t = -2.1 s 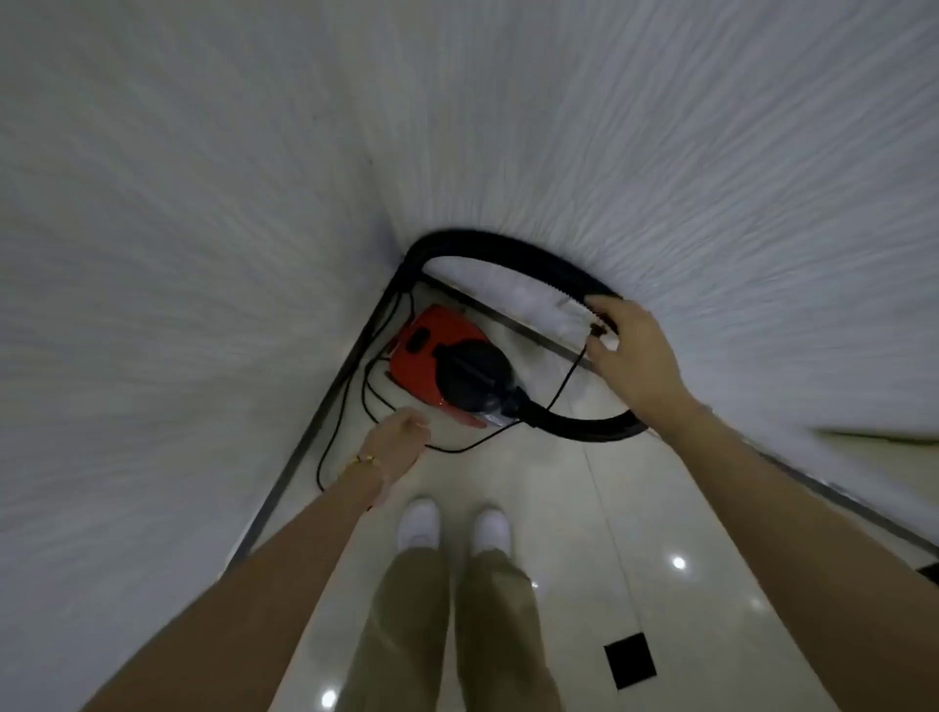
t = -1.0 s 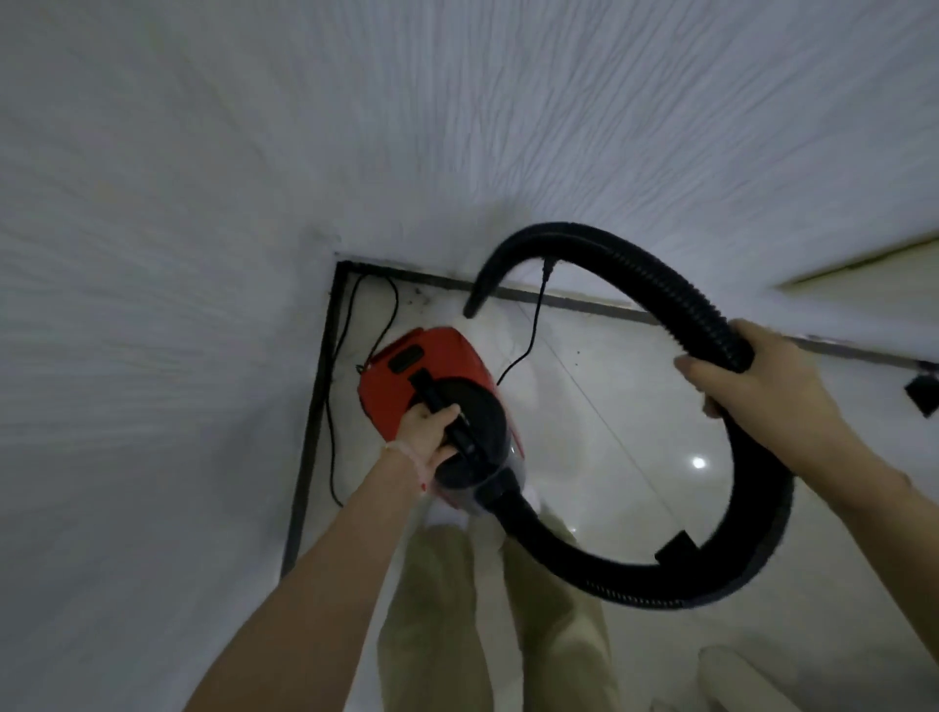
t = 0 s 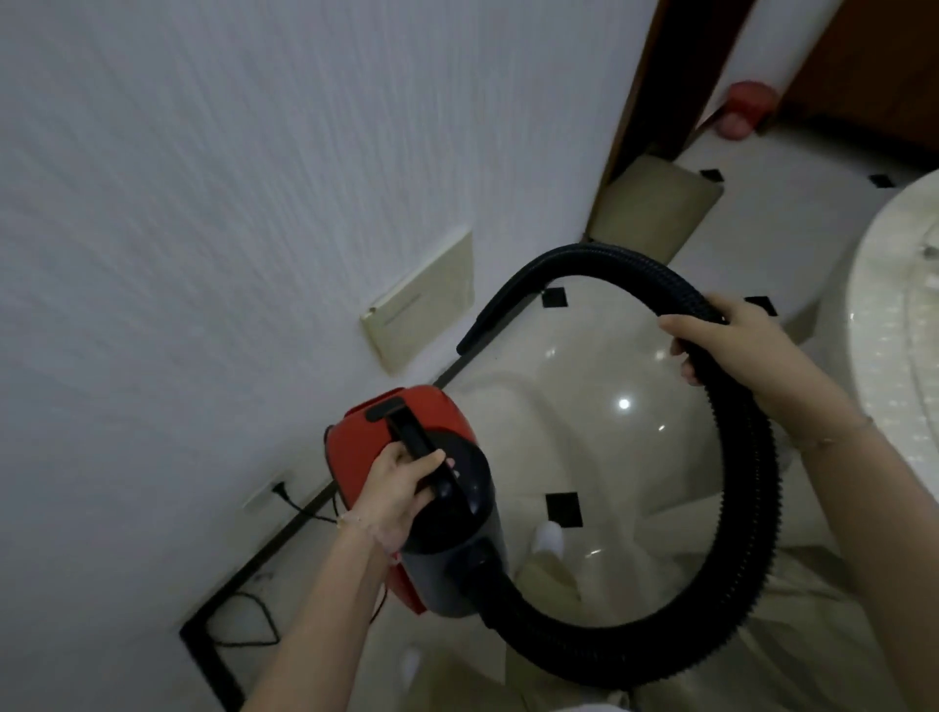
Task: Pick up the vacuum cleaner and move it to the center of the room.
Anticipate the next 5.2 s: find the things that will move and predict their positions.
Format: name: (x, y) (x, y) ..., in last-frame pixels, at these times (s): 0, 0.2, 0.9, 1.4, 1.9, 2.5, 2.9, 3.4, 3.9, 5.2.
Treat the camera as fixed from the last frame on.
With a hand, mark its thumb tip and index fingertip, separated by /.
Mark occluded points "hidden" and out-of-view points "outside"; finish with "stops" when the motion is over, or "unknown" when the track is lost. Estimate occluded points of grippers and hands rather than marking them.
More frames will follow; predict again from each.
red and black vacuum cleaner: (421, 484) (509, 398) (666, 204) (730, 111) (797, 55) (866, 29) (866, 26) outside outside (914, 229)
black ribbed vacuum hose: (726, 374) (787, 312) (917, 162) outside outside outside outside outside outside outside
left hand: (449, 450)/(440, 444) (524, 380)/(512, 372) (687, 173)/(680, 171) (758, 80)/(752, 83) (824, 24)/(813, 35) (886, 2)/(875, 14) outside outside outside outside/(928, 220)
right hand: (663, 311)/(663, 306) (728, 243)/(726, 243) (892, 76)/(891, 80) outside outside outside outside outside outside outside

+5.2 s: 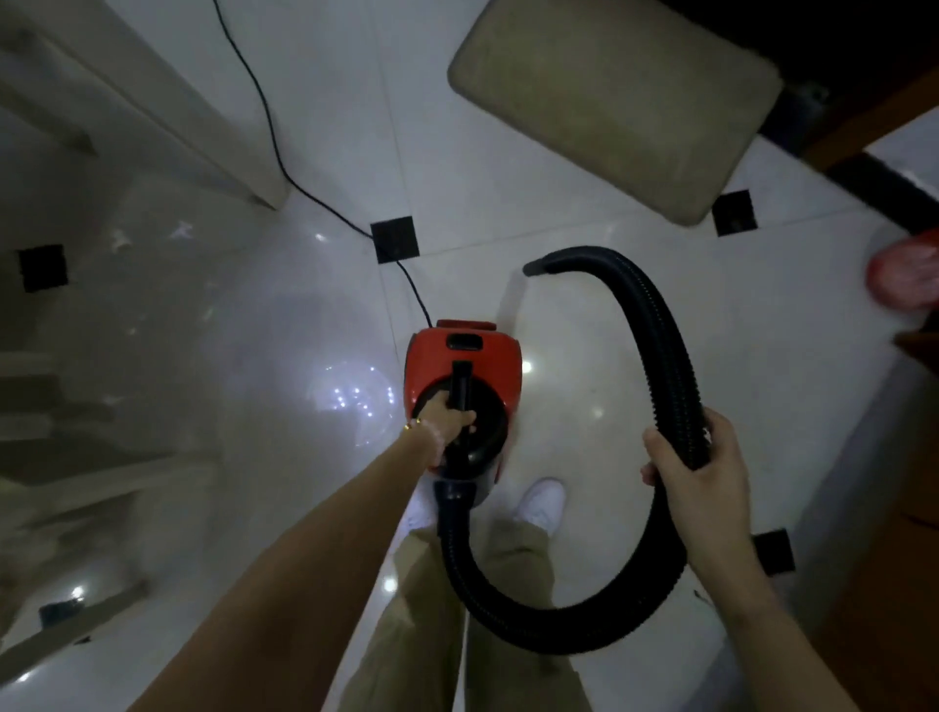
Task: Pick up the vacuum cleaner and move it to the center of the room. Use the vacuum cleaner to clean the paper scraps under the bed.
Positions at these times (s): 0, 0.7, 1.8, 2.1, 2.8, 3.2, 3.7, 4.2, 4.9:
red and black vacuum cleaner: (464, 396) (434, 411) (431, 388) stops
black ribbed vacuum hose: (684, 448) (560, 459) (526, 468) (539, 466) (528, 448) (455, 446) (280, 491) (178, 475) (206, 411)
left hand: (471, 415)/(464, 404) (431, 433)/(424, 416) (455, 385)/(446, 358) (468, 402)/(453, 356) (466, 399)/(462, 374) (442, 363)/(463, 379) (258, 422)/(248, 430) (145, 423)/(139, 430) (182, 361)/(182, 368)
right hand: (646, 425)/(668, 398) (532, 466)/(545, 463) (500, 473)/(511, 473) (509, 475)/(519, 474) (497, 445)/(509, 443) (439, 480)/(448, 472) (270, 540)/(278, 509) (152, 510)/(182, 481) (181, 436)/(200, 424)

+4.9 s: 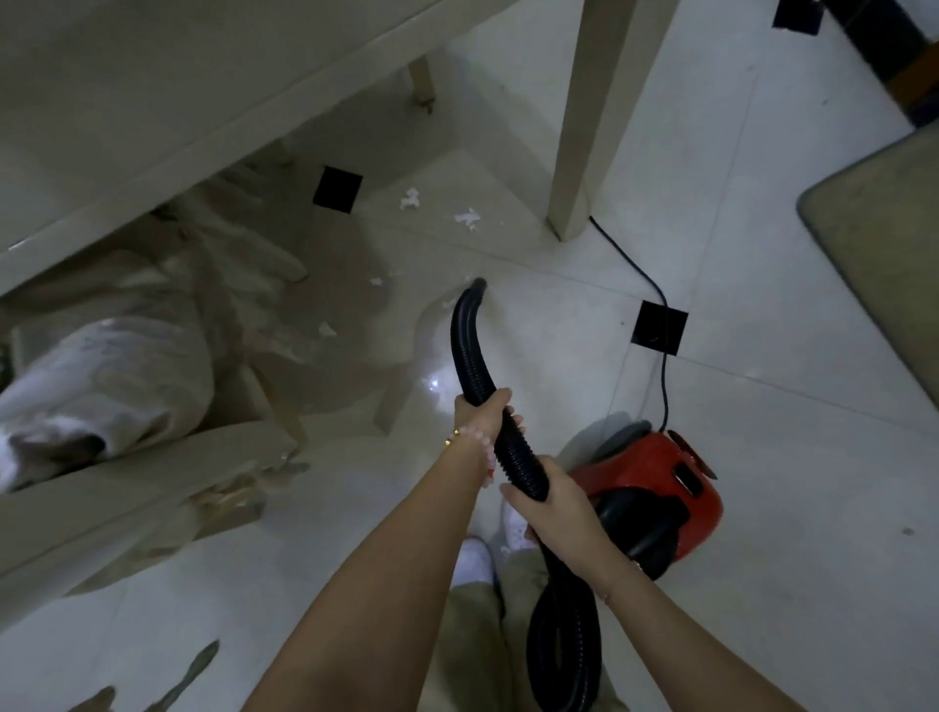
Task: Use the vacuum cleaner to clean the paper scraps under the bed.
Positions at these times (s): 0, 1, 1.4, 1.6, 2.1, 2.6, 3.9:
black ribbed vacuum hose: (519, 462) (540, 438) (530, 399) (536, 392) (532, 396) (521, 394) (500, 365)
left hand: (513, 395)/(500, 395) (530, 373)/(516, 373) (525, 342)/(517, 346) (535, 340)/(529, 345) (509, 324)/(510, 334) (489, 318)/(491, 331) (468, 287)/(470, 302)
right hand: (500, 484)/(512, 475) (521, 452)/(531, 444) (510, 403)/(530, 405) (518, 399)/(532, 401) (526, 420)/(529, 413) (512, 411)/(521, 409) (492, 378)/(503, 373)

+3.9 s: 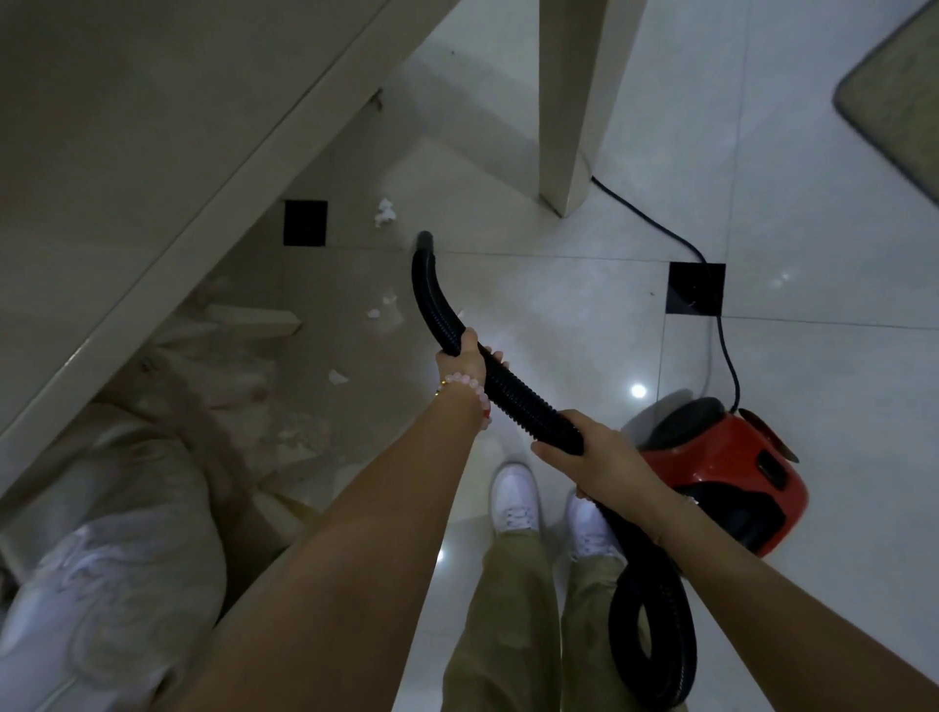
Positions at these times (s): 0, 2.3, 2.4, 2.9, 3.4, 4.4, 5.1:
black ribbed vacuum hose: (536, 415) (477, 415) (482, 423) (552, 504) (545, 570) (528, 527) (514, 495)
left hand: (476, 329)/(482, 341) (433, 346)/(437, 363) (444, 343)/(453, 369) (520, 410)/(497, 400) (495, 467)/(483, 460) (460, 437)/(454, 437) (437, 418)/(452, 437)
right hand: (531, 443)/(541, 425) (471, 442)/(481, 411) (473, 453)/(486, 424) (531, 549)/(545, 515) (536, 628)/(539, 601) (513, 570)/(520, 546) (503, 531)/(507, 499)

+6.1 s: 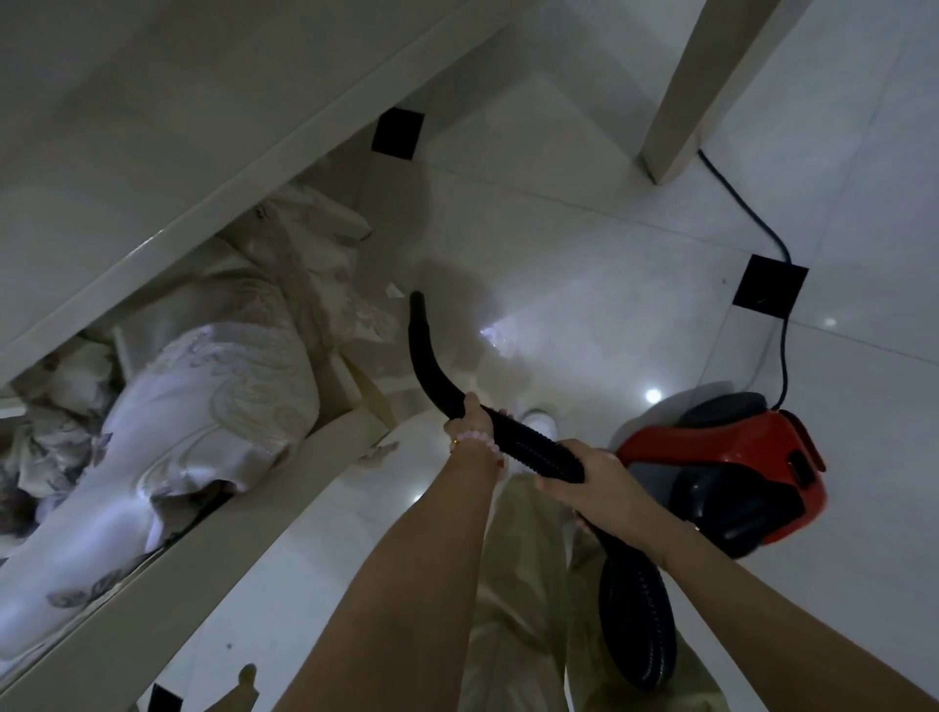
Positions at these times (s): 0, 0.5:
black ribbed vacuum hose: (543, 455) (535, 436)
right hand: (536, 475)/(540, 456) (527, 457)/(532, 440)

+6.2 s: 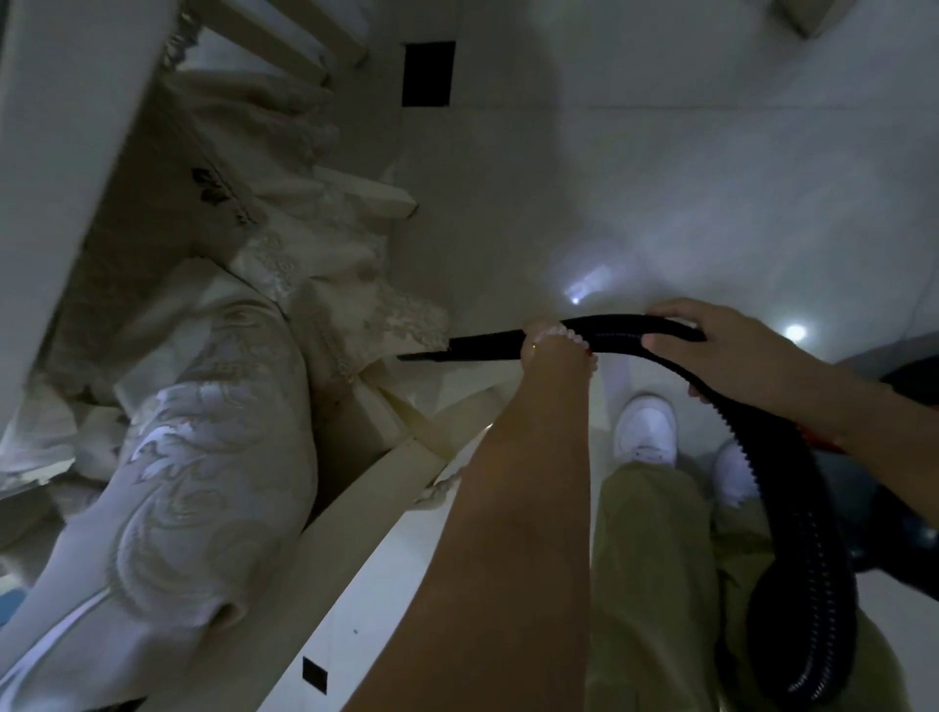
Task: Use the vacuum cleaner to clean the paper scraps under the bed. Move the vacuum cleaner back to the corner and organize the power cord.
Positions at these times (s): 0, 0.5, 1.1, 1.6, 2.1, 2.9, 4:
black ribbed vacuum hose: (690, 352) (701, 337) (665, 326) (712, 326) (715, 333) (708, 471) outside
right hand: (639, 330)/(632, 310) (682, 337)/(680, 309) (614, 277)/(632, 227) (673, 266)/(709, 210) (678, 278)/(683, 228) (672, 458)/(664, 405) outside

